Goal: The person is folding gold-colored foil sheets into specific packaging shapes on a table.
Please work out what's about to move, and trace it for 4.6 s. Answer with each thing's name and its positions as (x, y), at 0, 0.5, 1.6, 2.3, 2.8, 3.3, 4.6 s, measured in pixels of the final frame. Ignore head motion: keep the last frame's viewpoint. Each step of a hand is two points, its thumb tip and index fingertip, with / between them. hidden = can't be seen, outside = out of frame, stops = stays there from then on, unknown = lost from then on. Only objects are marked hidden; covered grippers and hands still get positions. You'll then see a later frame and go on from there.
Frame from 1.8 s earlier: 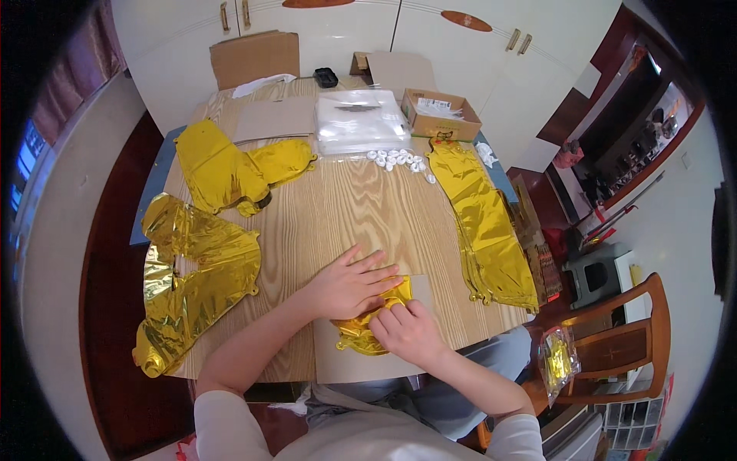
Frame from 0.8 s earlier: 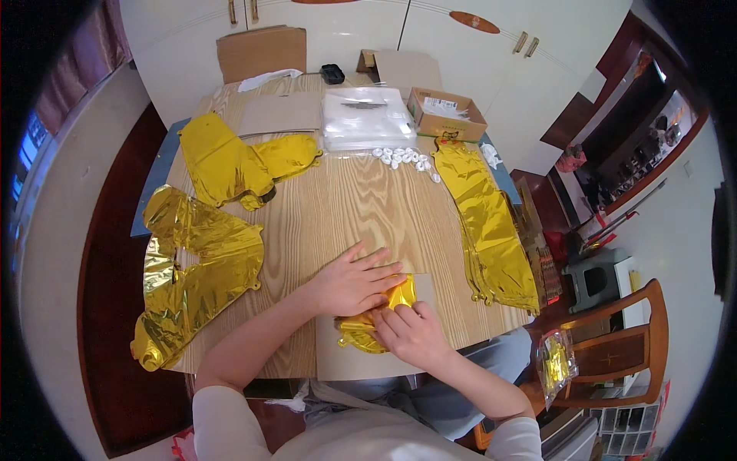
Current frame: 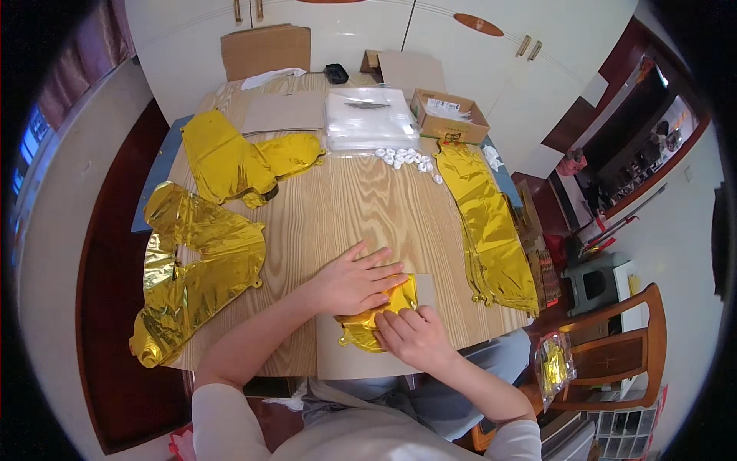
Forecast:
left hand: (385, 300)/(403, 277) (385, 300)/(402, 277) (383, 306)/(401, 276) (381, 325)/(402, 308) (380, 324)/(400, 306) (372, 332)/(390, 296) (363, 319)/(372, 285)
right hand: (388, 333)/(382, 315) (389, 335)/(389, 331) (372, 380)/(377, 339) (370, 374)/(378, 338) (403, 292)/(398, 270) (401, 296)/(397, 272) unknown

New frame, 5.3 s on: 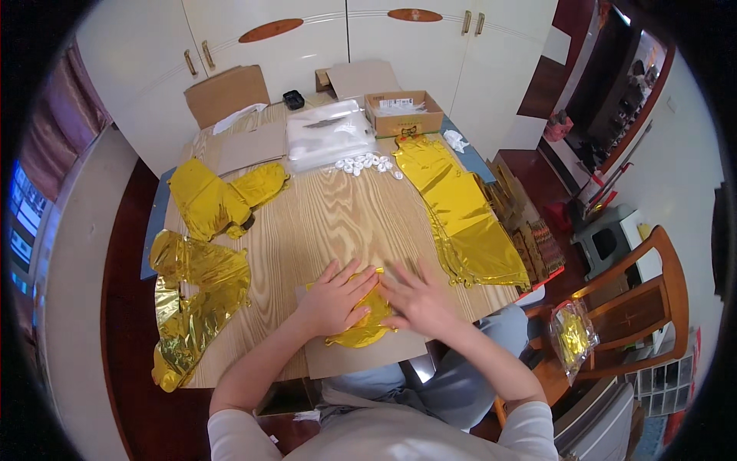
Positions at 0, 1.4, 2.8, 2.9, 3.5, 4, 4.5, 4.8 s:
right hand: (385, 324)/(382, 284) (368, 331)/(368, 319) (343, 355)/(343, 325) (351, 346)/(350, 318) (371, 342)/(364, 331) (376, 334)/(371, 324) (371, 338)/(373, 320) (375, 347)/(376, 328)

